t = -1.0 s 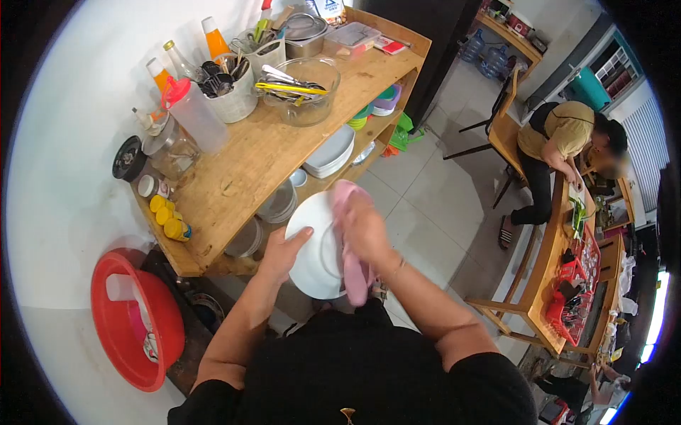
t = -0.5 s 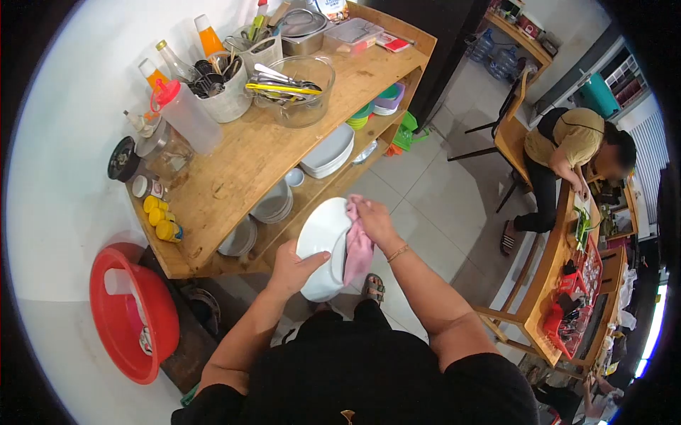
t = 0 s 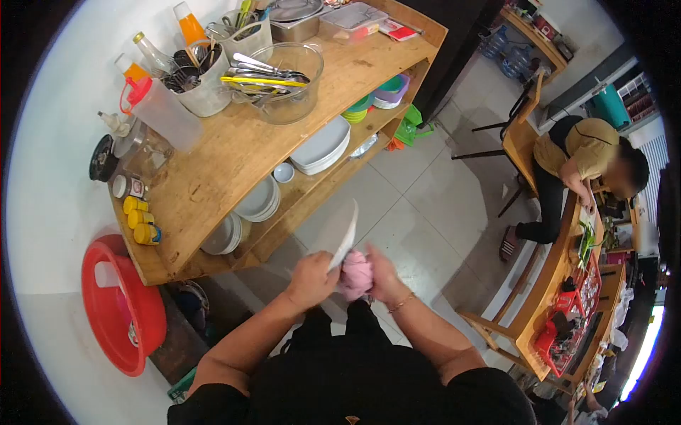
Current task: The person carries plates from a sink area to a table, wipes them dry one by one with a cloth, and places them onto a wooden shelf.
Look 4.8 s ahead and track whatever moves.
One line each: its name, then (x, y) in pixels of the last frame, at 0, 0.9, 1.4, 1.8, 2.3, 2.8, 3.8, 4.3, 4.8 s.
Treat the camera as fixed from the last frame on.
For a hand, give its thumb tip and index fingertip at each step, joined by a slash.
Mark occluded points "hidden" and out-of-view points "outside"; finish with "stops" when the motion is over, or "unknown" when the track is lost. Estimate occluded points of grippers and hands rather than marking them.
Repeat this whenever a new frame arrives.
white round plate: (344, 238) (305, 211) (276, 193) (257, 180) hidden hidden hidden hidden hidden
pink cloth: (355, 274) (350, 234) (276, 189) (278, 182) (274, 161) (270, 159) (332, 178) (306, 125) (298, 115)
left hand: (338, 265)/(332, 263) (274, 239)/(265, 243) (205, 202)/(213, 187) (206, 195)/(212, 188) (185, 180)/(187, 173) (189, 177)/(188, 170) (273, 226)/(264, 223) (305, 293)/(294, 284) (277, 301)/(271, 292)
right hand: (362, 246)/(342, 255) (337, 210)/(335, 206) (272, 164)/(271, 160) (269, 157)/(267, 157) (260, 137)/(256, 132) (248, 128)/(245, 121) (334, 139)/(322, 153) (293, 79)/(308, 100) (298, 84)/(297, 87)

